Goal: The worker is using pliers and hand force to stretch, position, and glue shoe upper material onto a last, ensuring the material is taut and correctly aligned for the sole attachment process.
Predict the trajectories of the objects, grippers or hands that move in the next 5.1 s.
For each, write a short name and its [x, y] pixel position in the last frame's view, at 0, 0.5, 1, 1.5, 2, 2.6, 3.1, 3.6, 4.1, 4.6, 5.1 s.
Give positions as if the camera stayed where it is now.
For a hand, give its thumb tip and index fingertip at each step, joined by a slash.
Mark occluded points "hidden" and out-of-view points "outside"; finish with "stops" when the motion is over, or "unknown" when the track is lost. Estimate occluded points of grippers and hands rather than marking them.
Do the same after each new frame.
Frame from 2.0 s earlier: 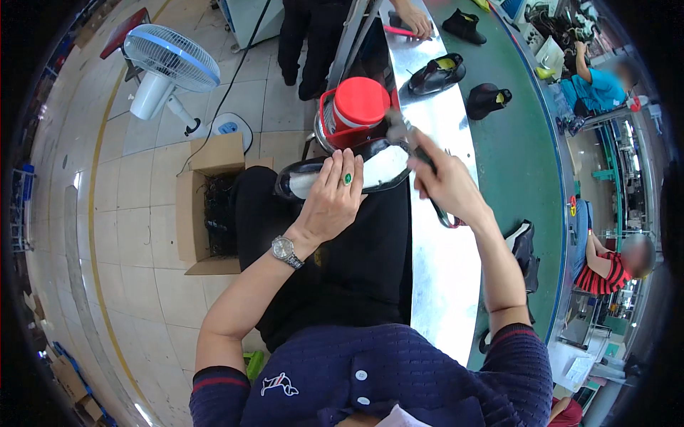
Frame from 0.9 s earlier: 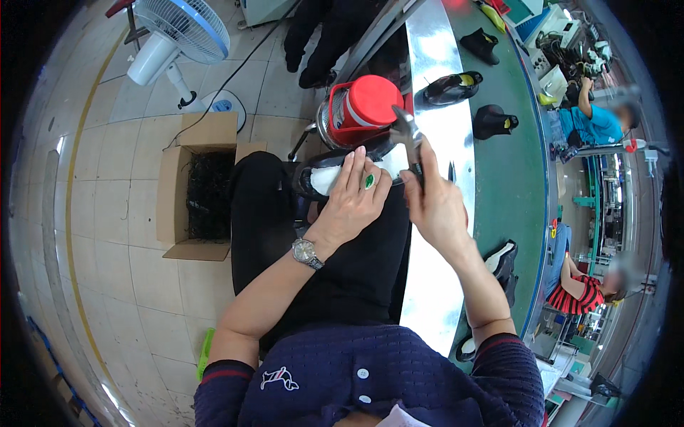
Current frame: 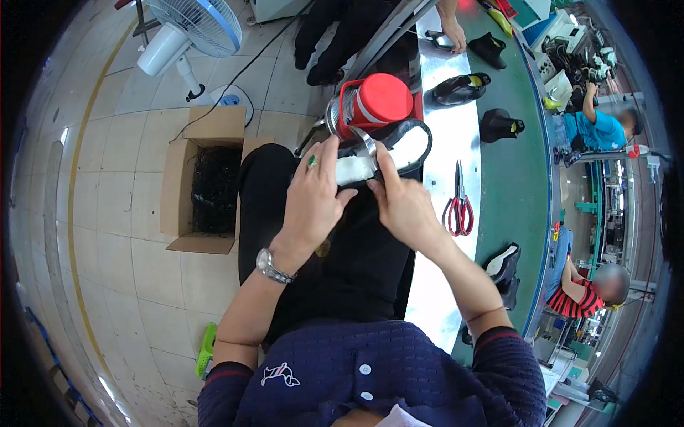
black ankle boot on a last: [369, 158] [363, 196] [314, 224] [327, 221] [328, 222] [322, 220] [324, 218] [330, 219] [329, 218] [305, 221] [304, 221]
green-handled lasting pliers: [376, 162] [427, 178] [335, 232] [346, 250] [347, 157] [328, 202] [344, 261] [348, 269] [307, 239] [334, 235] [297, 261]
left hand: [347, 190]/[334, 137] [330, 212]/[306, 130] [280, 232]/[280, 236] [294, 224]/[308, 203] [322, 213]/[311, 181] [322, 223]/[309, 185] [282, 221]/[322, 207] [320, 245]/[311, 205] [320, 255]/[311, 203] [286, 255]/[270, 217] [274, 260]/[268, 224]
right hand: [381, 181]/[386, 137] [417, 206]/[422, 174] [356, 254]/[332, 215] [364, 267]/[330, 234] [350, 197]/[321, 150] [344, 214]/[318, 177] [372, 274]/[328, 248] [378, 281]/[330, 260] [331, 251]/[293, 214] [346, 257]/[322, 219] [334, 277]/[297, 249]

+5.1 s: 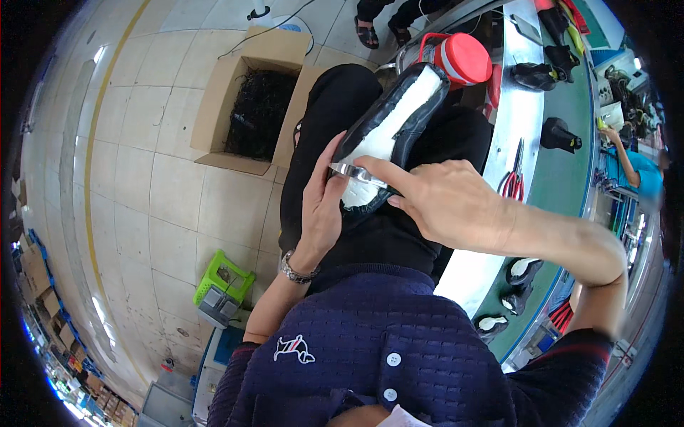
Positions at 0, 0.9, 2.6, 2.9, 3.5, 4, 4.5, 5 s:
black ankle boot on a last: [389, 141] [400, 144] [373, 154] [371, 155] [458, 106] [486, 136] [531, 226] [534, 246]
black ankle boot on a last: [559, 136] [559, 136] [559, 136] [559, 136] [559, 136] [559, 136] [559, 136] [560, 154]
green-handled lasting pliers: [374, 179] [376, 171] [434, 86] [455, 105] [501, 195] [496, 220] stops
left hand: [345, 175]/[345, 135] [378, 184]/[371, 126] [384, 202]/[373, 146] [399, 147]/[386, 116] [472, 181]/[479, 81] [497, 214]/[518, 159] [488, 166]/[491, 131] [469, 182]/[479, 152]
right hand: [411, 207]/[378, 167] [417, 189]/[371, 149] [437, 124]/[421, 70] [455, 137]/[446, 83] [484, 208]/[506, 189] [479, 222]/[524, 187] [537, 235]/[548, 241] [563, 155]/[564, 159]

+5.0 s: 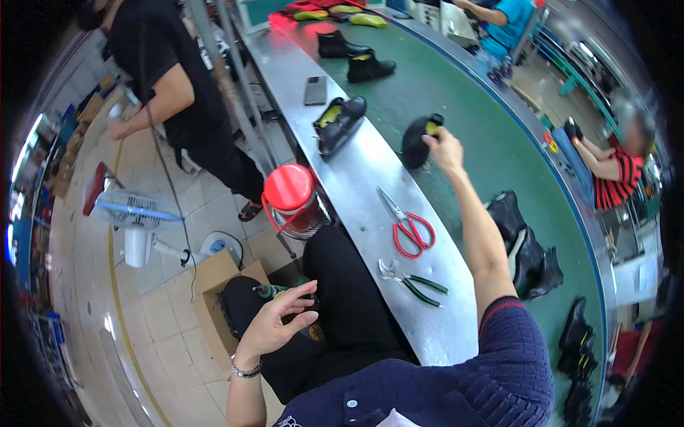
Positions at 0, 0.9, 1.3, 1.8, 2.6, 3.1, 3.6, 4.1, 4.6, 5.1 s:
black ankle boot on a last: [421, 140] [284, 308] [256, 338] [281, 317] [276, 320] [280, 321] [282, 320] [276, 321] [265, 320] [265, 320]
green-handled lasting pliers: [408, 281] [408, 281] [403, 269] [273, 298] [262, 285] [230, 253] [242, 284] [343, 254] [389, 255] [389, 255]
red-handled scissors: [406, 223] [406, 223] [406, 223] [406, 223] [406, 223] [406, 223] [406, 223] [406, 223] [408, 219] [336, 299]
black zip tie: hidden hidden [228, 323] [267, 293] [261, 298] [263, 298] [261, 299] [256, 302] [242, 302] [242, 302]
left hand: [314, 317]/[312, 282] [307, 350]/[254, 295] [228, 331]/[248, 322] [254, 301]/[248, 285] [240, 296]/[236, 282] [245, 301]/[240, 284] [241, 301]/[238, 285] [236, 295]/[228, 279] [311, 421]/[325, 415] outside
right hand: [424, 136]/[431, 134] [371, 250]/[366, 233] [413, 282]/[415, 267] [290, 306]/[281, 279] [284, 289]/[264, 266] [257, 278]/[220, 247] [271, 286]/[234, 259] [345, 272]/[339, 235] [422, 237]/[426, 221] [369, 296]/[364, 309]

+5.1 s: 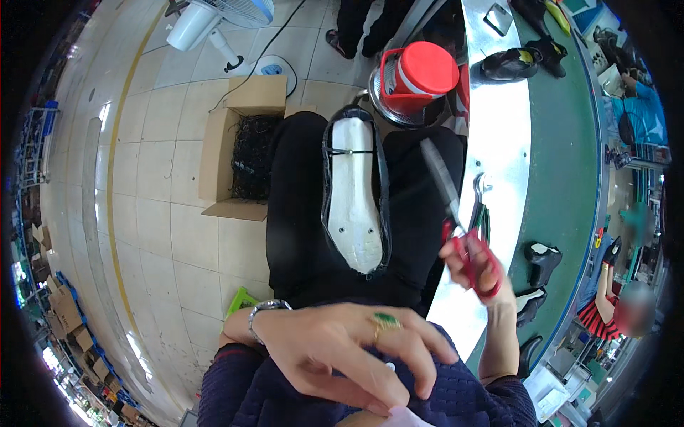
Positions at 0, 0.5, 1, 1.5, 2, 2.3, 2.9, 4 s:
black ankle boot on a last: [355, 192] [351, 190] [354, 193] [354, 193] [407, 145] [403, 121] [405, 143] [401, 137]
green-handled lasting pliers: [481, 208] [481, 208] [481, 208] [481, 208] [489, 211] [486, 172] [469, 164] [465, 131]
red-handled scissors: [460, 230] [397, 233] [502, 203] [514, 191] stops
black zip tie: [351, 152] [347, 149] [319, 149] hidden hidden hidden hidden hidden
left hand: [381, 413]/[407, 420] [365, 201]/[306, 138] [324, 154]/[324, 150] [225, 142]/[207, 129] [443, 144]/[437, 118] [430, 84]/[408, 86] [409, 173]/[429, 124] [412, 158]/[424, 126]
right hand: [496, 255]/[449, 249] [411, 239]/[394, 273] [493, 212]/[505, 208] [481, 209]/[497, 200] [483, 209]/[488, 198] [482, 189]/[484, 153] [470, 188]/[470, 147] [462, 154]/[466, 115]

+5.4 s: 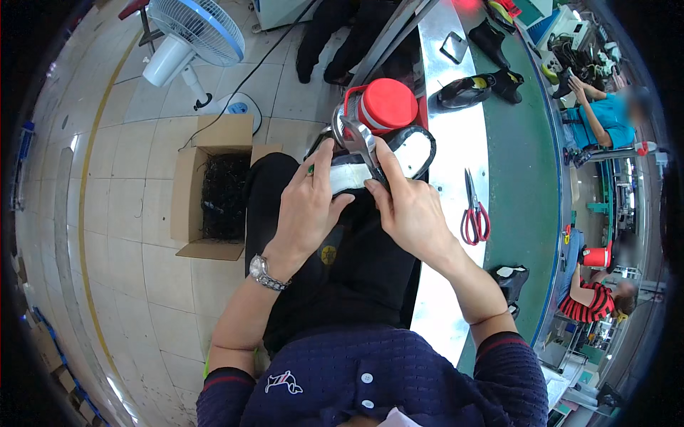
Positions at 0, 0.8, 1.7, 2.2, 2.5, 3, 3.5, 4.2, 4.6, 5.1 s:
black ankle boot on a last: [369, 165] [335, 222] [341, 222] [340, 218] [342, 215] [341, 215] [355, 214] [347, 212] [346, 215] [349, 207]
green-handled lasting pliers: [369, 155] [335, 244] [337, 179] [342, 192] [337, 220] [357, 260] [359, 273] [322, 253] [367, 262] [322, 281]
left hand: [344, 198]/[330, 138] [293, 244]/[291, 234] [330, 224]/[320, 185] [326, 224]/[318, 185] [330, 243]/[316, 189] [286, 225]/[315, 202] [331, 250]/[311, 204] [333, 268]/[316, 208] [289, 257]/[308, 220] [330, 269]/[309, 226]
right hand: [375, 186]/[377, 143] [361, 263]/[324, 223] [356, 196]/[319, 157] [354, 217]/[326, 182] [351, 236]/[323, 199] [391, 264]/[340, 249] [382, 285]/[333, 267] [354, 264]/[307, 238] [387, 265]/[328, 267] [357, 271]/[299, 263]

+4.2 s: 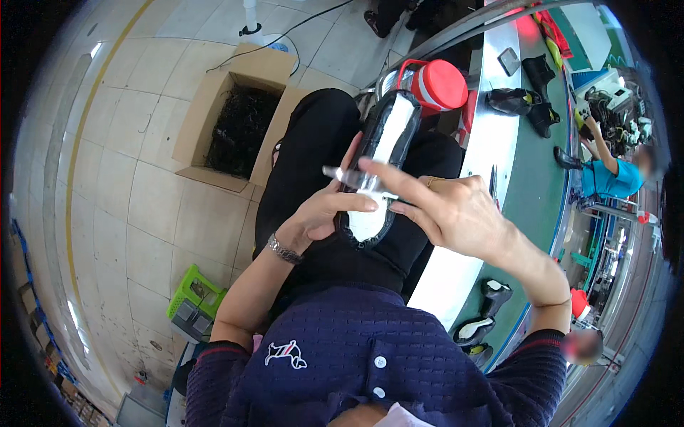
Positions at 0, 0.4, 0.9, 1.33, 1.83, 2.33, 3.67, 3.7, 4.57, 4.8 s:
black ankle boot on a last: [381, 169] [381, 171] [383, 165] [378, 164] [373, 170] [369, 165] [446, 190] [443, 190] [405, 237] [402, 233]
green-handled lasting pliers: [374, 187] [413, 210] [367, 215] [357, 219] [358, 212] [369, 165] [451, 239] stops
left hand: [374, 208]/[363, 150] [336, 182]/[356, 157] [367, 211]/[351, 164] [364, 233]/[362, 203] [356, 245]/[363, 217] [356, 235]/[358, 175] [405, 235]/[425, 148] [400, 242]/[421, 154] [425, 253]/[415, 197] [424, 248]/[412, 199]
right hand: [404, 206]/[375, 162] [432, 218]/[383, 199] [409, 213]/[363, 183] [393, 233]/[344, 200] [397, 228]/[350, 190] [396, 192]/[370, 146] [461, 225]/[484, 187] [454, 225]/[480, 182] [413, 261]/[420, 255] [410, 255]/[416, 252]

